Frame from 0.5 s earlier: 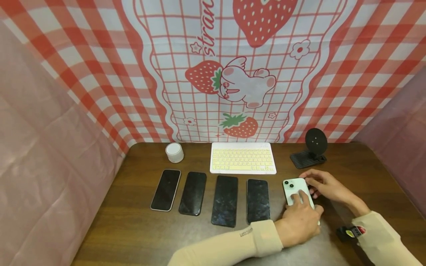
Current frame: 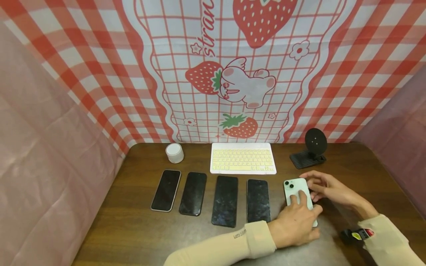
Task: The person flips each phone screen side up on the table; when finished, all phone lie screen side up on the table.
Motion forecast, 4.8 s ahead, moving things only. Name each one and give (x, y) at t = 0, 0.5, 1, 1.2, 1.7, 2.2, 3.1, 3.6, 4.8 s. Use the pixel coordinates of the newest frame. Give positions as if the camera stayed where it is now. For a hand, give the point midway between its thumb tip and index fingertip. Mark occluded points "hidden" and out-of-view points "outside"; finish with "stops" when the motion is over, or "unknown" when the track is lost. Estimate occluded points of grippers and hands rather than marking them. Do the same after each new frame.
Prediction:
mint green smartphone: (300, 202) (299, 202) (298, 201) (298, 201) (291, 200) (290, 200) (291, 200) (293, 201) (294, 205)
left hand: (316, 220) (311, 220) (309, 214) (305, 210) (294, 210) (291, 216) (291, 209) (295, 211) (299, 220)
right hand: (302, 182) (298, 183) (299, 185) (299, 185) (295, 184) (292, 184) stops

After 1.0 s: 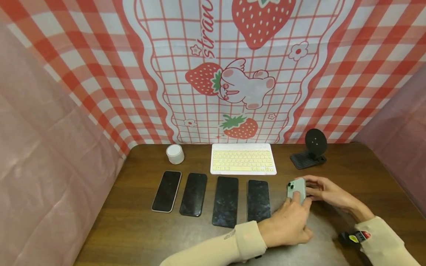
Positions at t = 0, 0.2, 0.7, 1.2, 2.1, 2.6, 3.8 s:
left hand: (309, 214) (305, 211) (294, 210) (292, 217) (291, 209) (296, 212) (300, 220)

